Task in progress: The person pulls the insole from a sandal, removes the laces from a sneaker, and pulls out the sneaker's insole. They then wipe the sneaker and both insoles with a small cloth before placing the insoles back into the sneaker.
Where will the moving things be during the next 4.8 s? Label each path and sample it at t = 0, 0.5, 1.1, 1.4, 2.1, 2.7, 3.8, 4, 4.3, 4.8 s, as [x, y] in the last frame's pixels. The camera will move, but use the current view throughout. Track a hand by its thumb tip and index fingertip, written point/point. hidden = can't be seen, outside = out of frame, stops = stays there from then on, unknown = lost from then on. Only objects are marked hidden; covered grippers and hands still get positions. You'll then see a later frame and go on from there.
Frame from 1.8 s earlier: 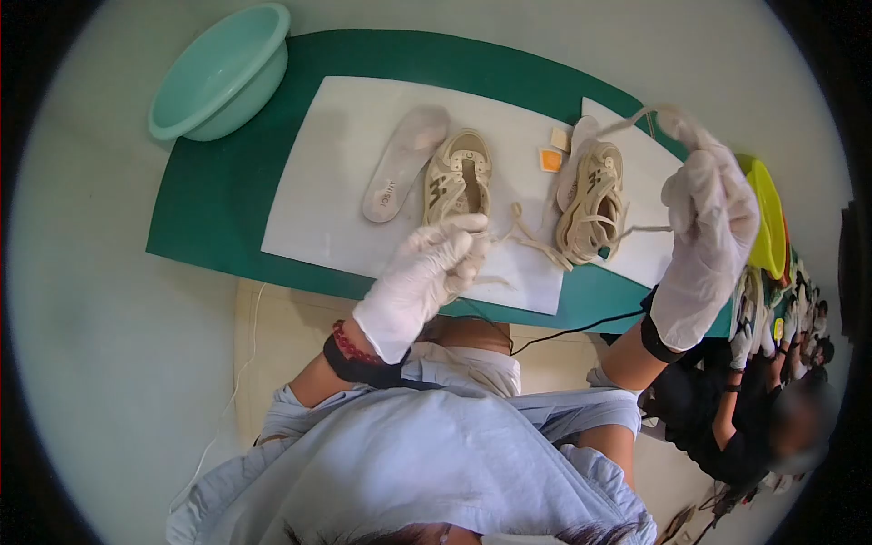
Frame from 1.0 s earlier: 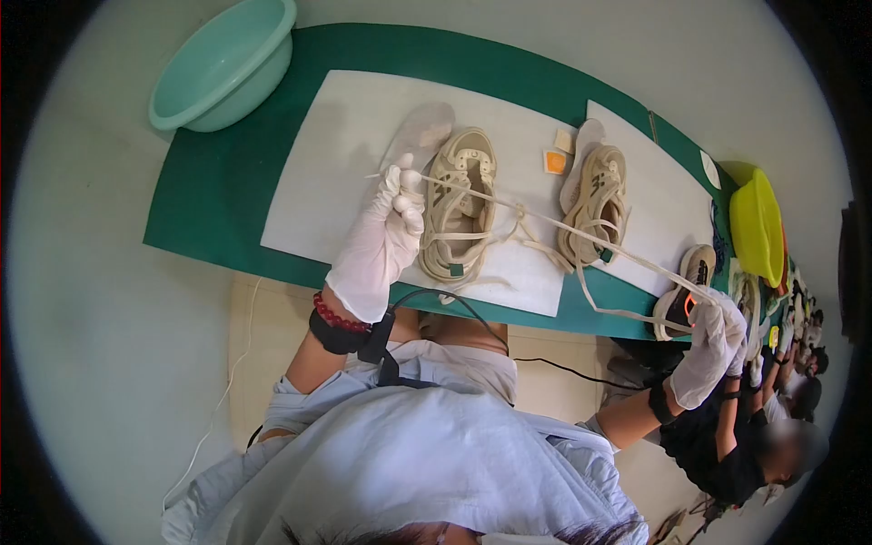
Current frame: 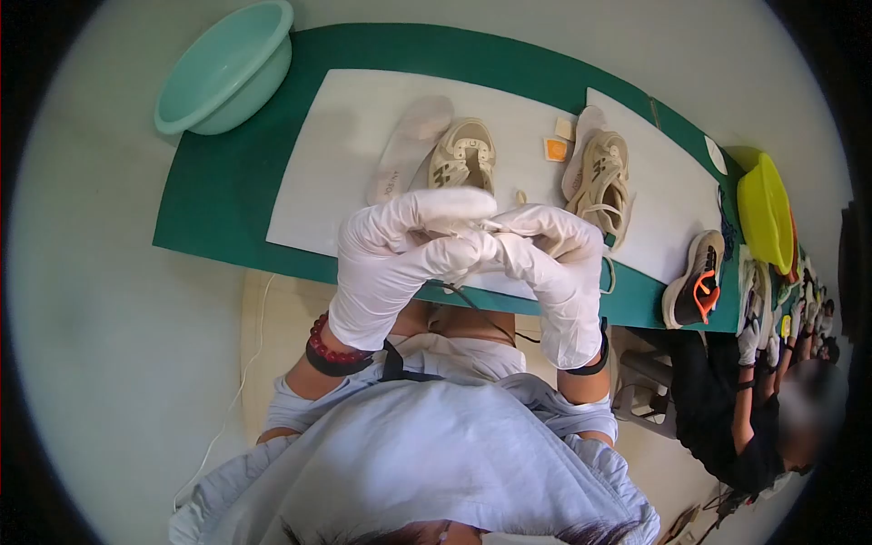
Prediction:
cream shoelaces: [490, 225] [496, 225] [451, 245] [528, 210] [612, 363] [601, 232] [691, 308] [737, 290] [755, 305] [741, 326]
left hand: [473, 247]/[470, 203] [484, 240]/[476, 191] [221, 185]/[228, 149] [185, 175]/[194, 157] [438, 315]/[448, 282] [521, 207]/[533, 214] [633, 340]/[661, 294] [676, 346]/[689, 301] [641, 373]/[656, 345] [677, 367]/[675, 333]
right hand: [494, 245]/[489, 228] [495, 253]/[499, 240] [475, 279]/[477, 273] [670, 262]/[672, 272] [751, 339]/[755, 320] [677, 269]/[680, 277] [800, 377]/[816, 330] [776, 334]/[806, 312] [812, 360]/[816, 311] [762, 312]/[751, 271]

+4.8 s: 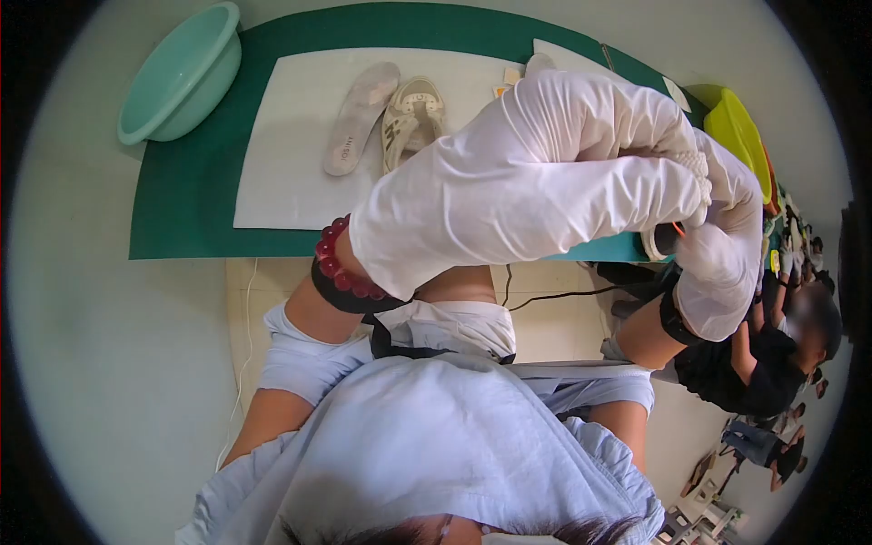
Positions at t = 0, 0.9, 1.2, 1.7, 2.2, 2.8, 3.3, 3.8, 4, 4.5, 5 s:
cream shoelaces: [714, 190] [693, 232] [587, 271] [527, 176] [543, 202] [587, 270] [598, 286] [618, 299] [614, 284] [638, 298] [707, 228]
left hand: [649, 219]/[639, 198] [594, 337]/[575, 332] [451, 324]/[447, 330] [317, 175]/[385, 170] [399, 203]/[451, 191] [441, 263]/[470, 270] [471, 285]/[485, 294] [475, 295]/[476, 306] [462, 294]/[465, 312] [482, 301]/[486, 294] [604, 267]/[611, 129]
right hand: [741, 205]/[721, 169] [838, 221]/[820, 177] [831, 246]/[827, 225] [722, 225]/[712, 214] [749, 233]/[745, 228] unknown

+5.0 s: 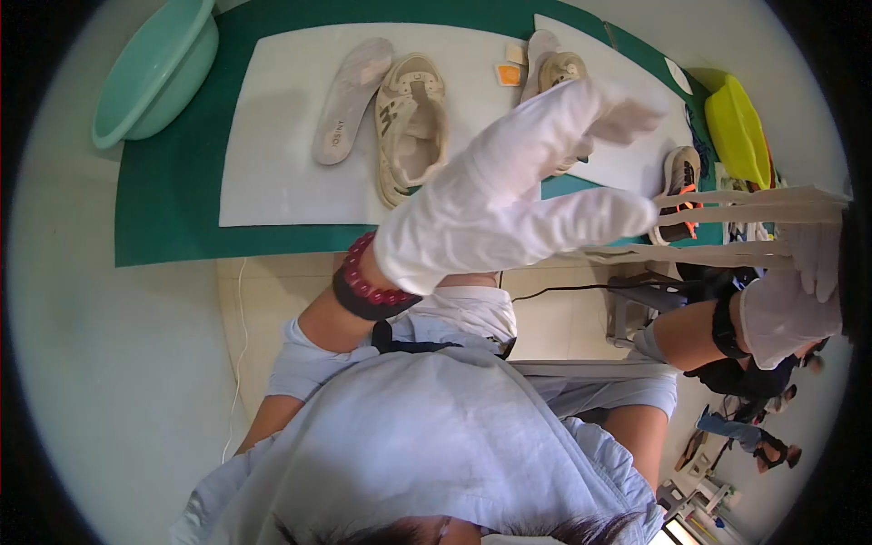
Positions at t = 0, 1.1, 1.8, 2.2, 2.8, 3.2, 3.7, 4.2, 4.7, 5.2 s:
cream shoelaces: [729, 211] [654, 242] [561, 267] [545, 181] [565, 196] [568, 141] [555, 151] [526, 138] [526, 161] [535, 152]
left hand: [650, 246]/[647, 109] [552, 283]/[552, 288] [566, 281]/[570, 254] [498, 226]/[494, 175] [582, 257]/[575, 107] [571, 217]/[580, 131] [535, 167]/[550, 123] [553, 211]/[574, 161] [552, 235]/[563, 198] [571, 237]/[589, 157]

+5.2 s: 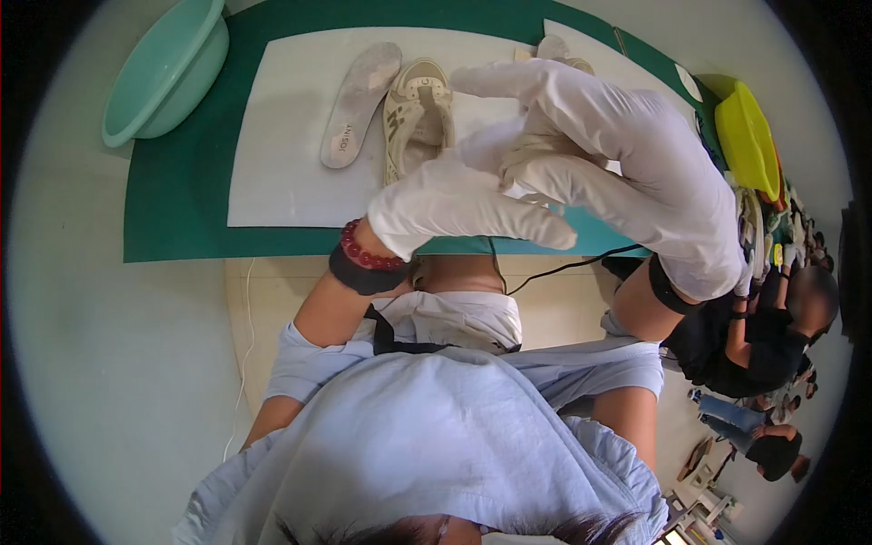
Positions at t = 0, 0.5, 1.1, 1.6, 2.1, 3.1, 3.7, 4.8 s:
cream shoelaces: [531, 157] [566, 158] [546, 255] [526, 186] [525, 199] [416, 149] hidden [426, 136]
left hand: [567, 239]/[587, 161] [500, 207]/[504, 211] [541, 276]/[541, 245] [549, 237]/[539, 173] [512, 224]/[525, 229] [427, 147]/[443, 126] [426, 129]/[393, 79] [425, 206]/[431, 159]
right hand: [532, 179]/[501, 94] [662, 120]/[648, 90] [529, 271]/[530, 175] [536, 182]/[529, 152] [555, 199]/[554, 164] [428, 185]/[433, 147] [462, 175]/[463, 146] [441, 182]/[450, 161]

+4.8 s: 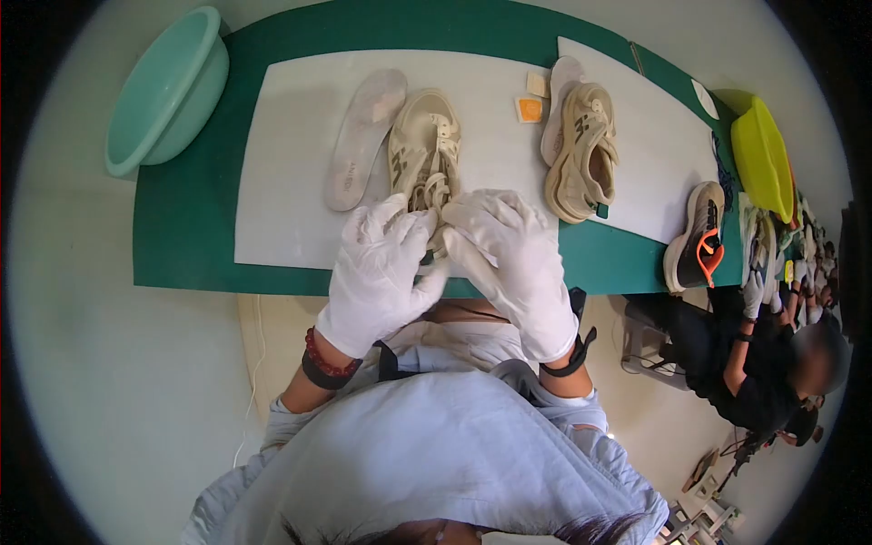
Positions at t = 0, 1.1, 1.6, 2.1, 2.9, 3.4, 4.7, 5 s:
cream shoelaces: [431, 193] [417, 216] [417, 224] [417, 224] [417, 224] [417, 224] [417, 224] hidden
beige sneaker: [425, 161] [406, 177] [412, 172] [433, 172] [425, 178] [415, 177] stops
grey insole: [362, 139] [362, 139] [362, 139] [362, 139] [362, 139] [362, 139] [365, 99] [418, 177]
left hand: [430, 262]/[436, 215] [430, 268]/[412, 192] [416, 180]/[425, 156] [426, 165]/[431, 149] [421, 191]/[422, 169] [421, 175]/[439, 157] [391, 186]/[325, 136] [436, 234]/[371, 165]
right hand: [446, 247]/[455, 221] [450, 176]/[441, 157] [435, 216]/[447, 196] [432, 224]/[442, 206] [448, 221]/[468, 192] [445, 219]/[458, 181] [529, 142]/[541, 119] [543, 142]/[545, 130]

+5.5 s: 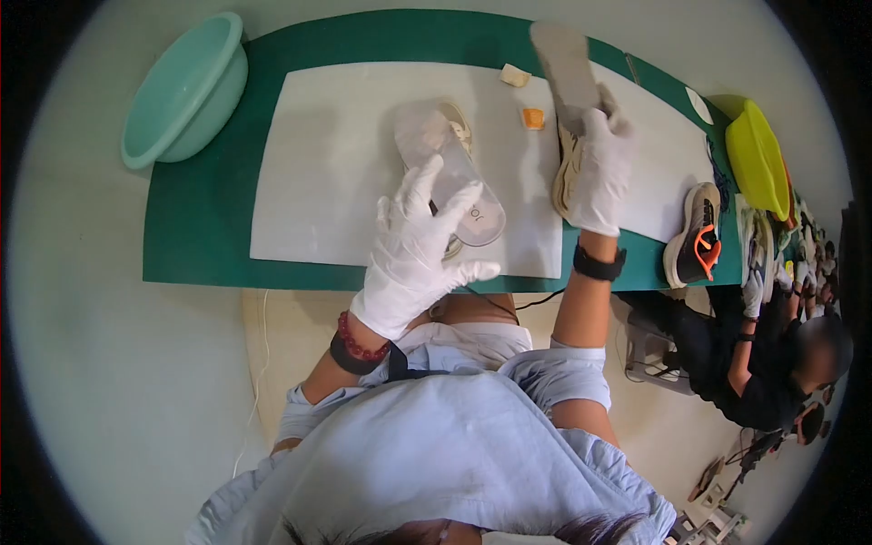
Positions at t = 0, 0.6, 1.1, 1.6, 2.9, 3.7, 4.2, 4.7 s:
beige sneaker: [461, 143] [461, 143] [461, 143] [461, 143] [440, 175] stops
beige sneaker: [568, 170] [568, 170] [568, 170] [584, 155] [569, 142] [548, 149] [523, 161] [499, 169]
grey insole: [448, 174] [462, 157] [439, 160] [444, 146] [441, 159] [442, 162] [421, 156] [418, 156]
grey insole: [570, 82] [605, 139] [603, 144] [599, 143] [587, 135] [567, 137] [543, 137] [527, 165]
left hand: [486, 259]/[474, 186] [434, 227]/[458, 200] [421, 231]/[437, 203] [482, 252]/[470, 194] [462, 243]/[400, 164] [455, 232]/[403, 174] [447, 232]/[402, 176] [448, 254]/[401, 173]
right hand: [593, 112]/[596, 86] [591, 193]/[598, 162] [589, 188]/[596, 153] [585, 192]/[588, 158] [586, 150]/[588, 123] [574, 147]/[584, 134] [551, 168]/[534, 150] [525, 233]/[537, 170]

